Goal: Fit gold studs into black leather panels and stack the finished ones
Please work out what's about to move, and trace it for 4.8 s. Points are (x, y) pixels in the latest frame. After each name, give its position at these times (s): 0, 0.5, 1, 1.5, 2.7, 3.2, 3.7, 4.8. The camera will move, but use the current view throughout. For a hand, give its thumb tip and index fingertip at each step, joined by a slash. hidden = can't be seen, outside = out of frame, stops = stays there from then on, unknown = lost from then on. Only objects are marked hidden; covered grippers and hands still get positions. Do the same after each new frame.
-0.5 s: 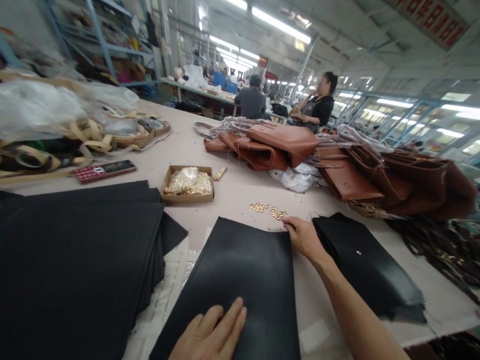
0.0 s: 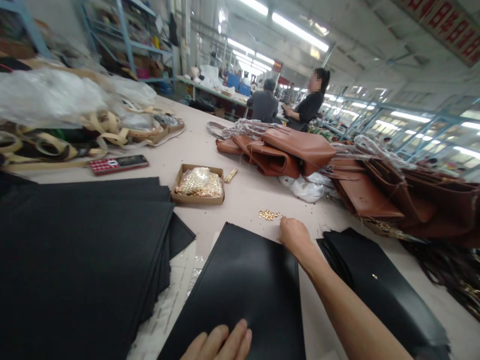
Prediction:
black leather panel: hidden hidden (245, 307) (243, 303) (260, 325) (390, 289) (377, 286) (377, 286)
black leather panel: (75, 275) (75, 275) (75, 275) (75, 275) (75, 275) (75, 275) (75, 275) (55, 296)
small gold stud: hidden hidden hidden hidden (253, 330) (375, 268) (377, 279) (377, 279)
small gold stud: hidden hidden hidden hidden hidden hidden outside (118, 357)
right hand: (285, 233)/(282, 228) (287, 241)/(283, 240) (252, 332)/(246, 337) (252, 328)/(248, 339) (312, 310)/(305, 280) (449, 299)/(441, 286) unknown

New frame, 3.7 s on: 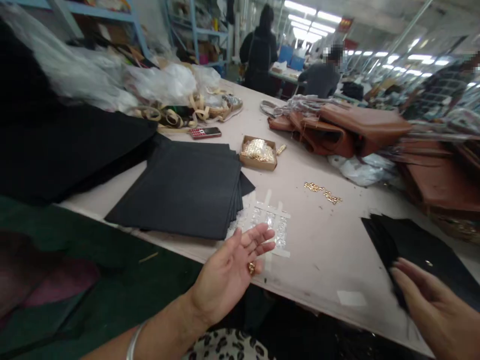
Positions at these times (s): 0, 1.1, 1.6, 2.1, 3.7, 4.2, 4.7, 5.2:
black leather panel: (179, 190) (168, 190) (191, 219) (248, 258) (286, 235) (285, 235) stops
small gold stud: (251, 267) (240, 224) (264, 231) (262, 250) hidden hidden hidden (286, 254)
left hand: (242, 224)/(269, 224) (168, 228)/(179, 240) (195, 251)/(192, 267) (229, 260)/(238, 248) (269, 269)/(295, 245) unknown

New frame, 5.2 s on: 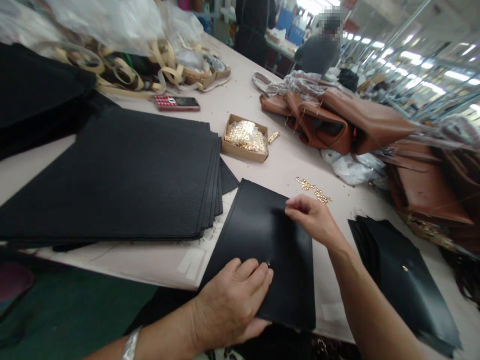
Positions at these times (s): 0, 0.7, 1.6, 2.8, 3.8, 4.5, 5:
black leather panel: (266, 250) (265, 245) (254, 248) (387, 264) (387, 264) (387, 264) hidden
small gold stud: (269, 264) (270, 264) (262, 259) (411, 269) hidden hidden hidden
small gold stud: hidden hidden hidden (241, 306) (220, 295) (207, 300) hidden
left hand: (270, 323)/(273, 274) (269, 322)/(272, 279) (259, 299)/(276, 288) (235, 248)/(262, 252) (221, 297)/(229, 283) (219, 303)/(224, 282) (190, 319)/(200, 296)
right hand: (288, 209)/(286, 206) (272, 265)/(271, 260) (288, 240)/(290, 228) (409, 297)/(413, 293) (232, 303)/(216, 296) (225, 304)/(201, 303) (189, 314)/(171, 331)

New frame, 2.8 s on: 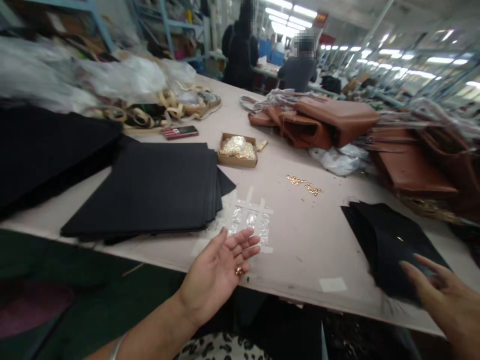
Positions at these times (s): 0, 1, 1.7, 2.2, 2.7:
small gold stud: (239, 270) (222, 262) (212, 265) hidden hidden
left hand: (231, 228)/(253, 231) (222, 261)/(229, 255) (220, 265)/(225, 255) (200, 275)/(207, 262) (167, 265)/(178, 253)
right hand: (400, 263)/(407, 260) (232, 268)/(218, 260) (226, 268)/(207, 264) (199, 271)/(187, 283) (175, 263)/(163, 272)

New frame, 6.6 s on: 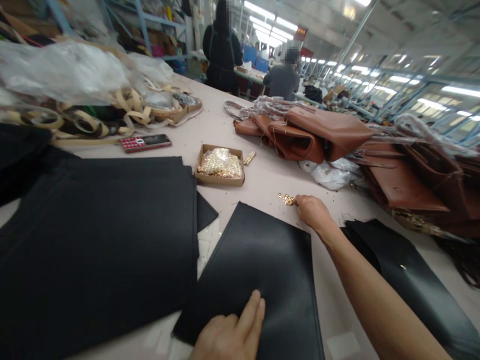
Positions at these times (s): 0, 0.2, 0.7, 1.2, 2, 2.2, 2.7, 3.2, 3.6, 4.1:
black leather panel: (259, 285) (262, 283) (261, 275) (261, 275) (253, 275) (256, 280) (428, 261) (402, 278) stops
black leather panel: (97, 255) (97, 255) (97, 255) (97, 255) (97, 255) (97, 255) (97, 255) (97, 255) (97, 255) (59, 281)
small gold stud: hidden hidden (270, 292) (272, 292) (260, 284) (260, 286) (378, 236) (395, 257) stops
left hand: (240, 332)/(262, 304) outside/(267, 305) outside/(267, 313) outside/(268, 317) (242, 348)/(268, 322) (246, 351)/(273, 331) unknown
right hand: (301, 204)/(296, 204) (303, 204)/(296, 201) (267, 301)/(264, 294) (265, 297)/(262, 290) (297, 262)/(297, 244) (313, 270)/(311, 249) outside (383, 322)/(378, 300) outside (134, 257)/(137, 258)

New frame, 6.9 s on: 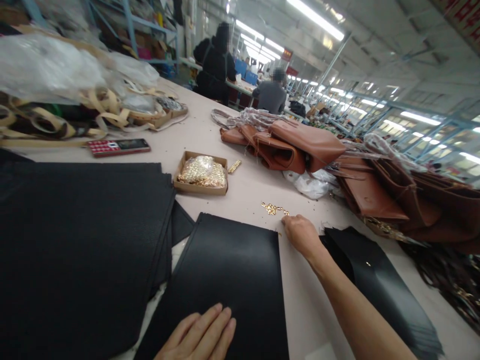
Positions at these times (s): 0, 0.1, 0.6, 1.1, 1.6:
black leather panel: hidden hidden (223, 298) (227, 309) (217, 315)
right hand: (288, 223)/(286, 225) (288, 222)/(286, 222) (288, 226)/(284, 226) (288, 230)/(282, 229) (260, 274)/(262, 267)

